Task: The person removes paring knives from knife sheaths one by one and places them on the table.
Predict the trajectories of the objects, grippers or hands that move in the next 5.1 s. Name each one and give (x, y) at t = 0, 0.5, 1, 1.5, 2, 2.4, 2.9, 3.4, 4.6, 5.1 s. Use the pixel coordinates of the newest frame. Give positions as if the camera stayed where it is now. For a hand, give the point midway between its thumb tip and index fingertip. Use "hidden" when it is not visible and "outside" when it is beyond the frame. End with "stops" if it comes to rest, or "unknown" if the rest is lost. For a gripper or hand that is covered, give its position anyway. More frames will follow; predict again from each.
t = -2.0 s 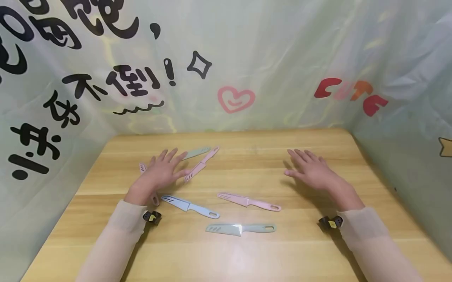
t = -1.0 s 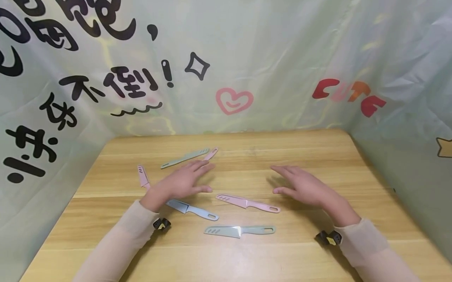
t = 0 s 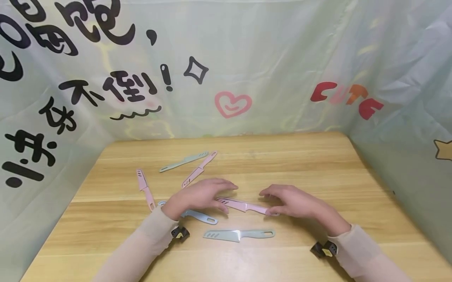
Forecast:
pink paring knife: (250, 207) (251, 207) (251, 208) (250, 204) (250, 199) (248, 193) (248, 189) (247, 187) (245, 179) (244, 181)
pink knife sheath: (232, 204) (233, 204) (234, 206) (233, 205) (232, 199) (231, 193) (231, 188) (231, 186) (228, 173) (227, 174)
left hand: (237, 200) (238, 207) (236, 207) (235, 205) (233, 200) (232, 192) (232, 188) (232, 183) (223, 166) (222, 167)
right hand: (267, 206) (268, 213) (271, 215) (269, 208) (266, 204) (263, 198) (257, 193) (252, 191) (250, 182) (248, 184)

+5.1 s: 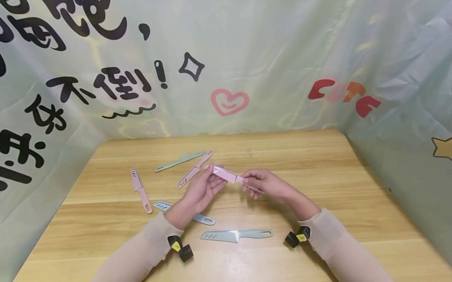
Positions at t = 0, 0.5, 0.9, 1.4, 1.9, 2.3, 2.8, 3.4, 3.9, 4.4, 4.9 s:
pink paring knife: (242, 180) (241, 183) (241, 185) (242, 184) (244, 184) (246, 184) (249, 184) (253, 184) (256, 183) (258, 182) (260, 182)
pink knife sheath: (224, 174) (224, 177) (224, 178) (224, 177) (223, 176) (223, 175) (220, 173) (219, 172) (216, 170) (214, 168) (213, 167)
left hand: (220, 166) (221, 169) (224, 171) (224, 170) (223, 169) (222, 167) (220, 166) (217, 164) (214, 162) (213, 161) (210, 160)
right hand: (246, 183) (244, 185) (245, 187) (246, 186) (248, 187) (251, 187) (254, 188) (258, 188) (261, 187) (263, 187) (266, 186)

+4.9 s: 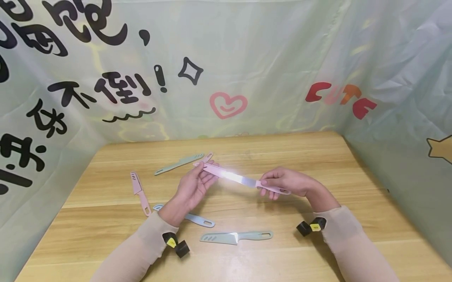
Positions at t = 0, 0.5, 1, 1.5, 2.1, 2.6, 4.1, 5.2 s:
pink paring knife: (259, 184) (262, 179) (264, 175) (268, 169) (274, 167) (281, 167) (292, 163) (292, 162)
pink knife sheath: (212, 169) (211, 168) (211, 168) (214, 170) (218, 171) (221, 170) (233, 163) (250, 163)
left hand: (209, 162) (208, 161) (209, 161) (211, 162) (216, 163) (220, 163) (235, 159) (253, 160)
right hand: (264, 188) (268, 183) (271, 178) (273, 173) (279, 171) (285, 172) (296, 166) (297, 164)

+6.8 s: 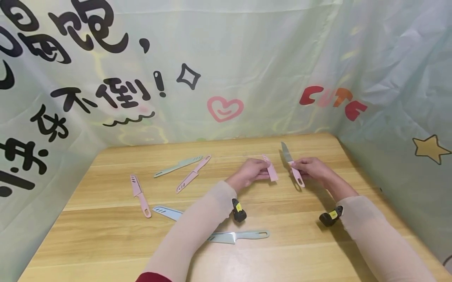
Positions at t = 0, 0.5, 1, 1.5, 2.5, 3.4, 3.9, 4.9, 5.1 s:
pink knife sheath: (270, 168) (277, 170) (284, 171) (287, 173) (292, 175) stops
left hand: (274, 165) (282, 167) (288, 168) (291, 171) (294, 173) (293, 174) (289, 169) (284, 171) (282, 172)
right hand: (296, 166) (299, 167) (302, 168) stops

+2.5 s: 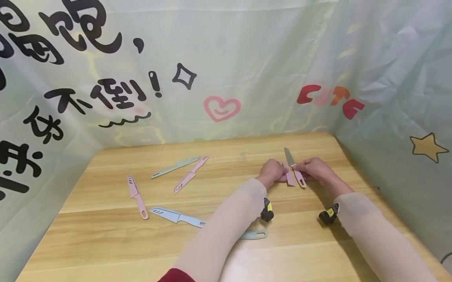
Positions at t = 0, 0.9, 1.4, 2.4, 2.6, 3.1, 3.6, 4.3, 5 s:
left hand: (292, 173) (291, 174) (287, 169) (282, 171) (280, 171) (276, 176) (268, 185) (255, 200) (246, 220)
right hand: (299, 170) (300, 171) (303, 169) (301, 168) (299, 169) (293, 173) (282, 179) (271, 195) (266, 213)

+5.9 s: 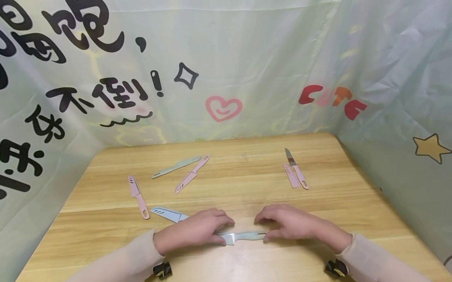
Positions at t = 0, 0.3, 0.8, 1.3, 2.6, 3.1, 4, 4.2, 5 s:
pale green sheathed paring knife: (234, 237) (234, 237) (234, 237) (233, 234) (235, 220) (236, 216) (235, 204) (236, 202) (232, 195)
left hand: (234, 235) (231, 238) (230, 239) (230, 239) (233, 222) (233, 217) (227, 198) (224, 193) (215, 186)
right hand: (262, 232) (263, 235) (263, 238) (263, 235) (254, 218) (248, 217) (247, 209) (248, 206) (242, 199)

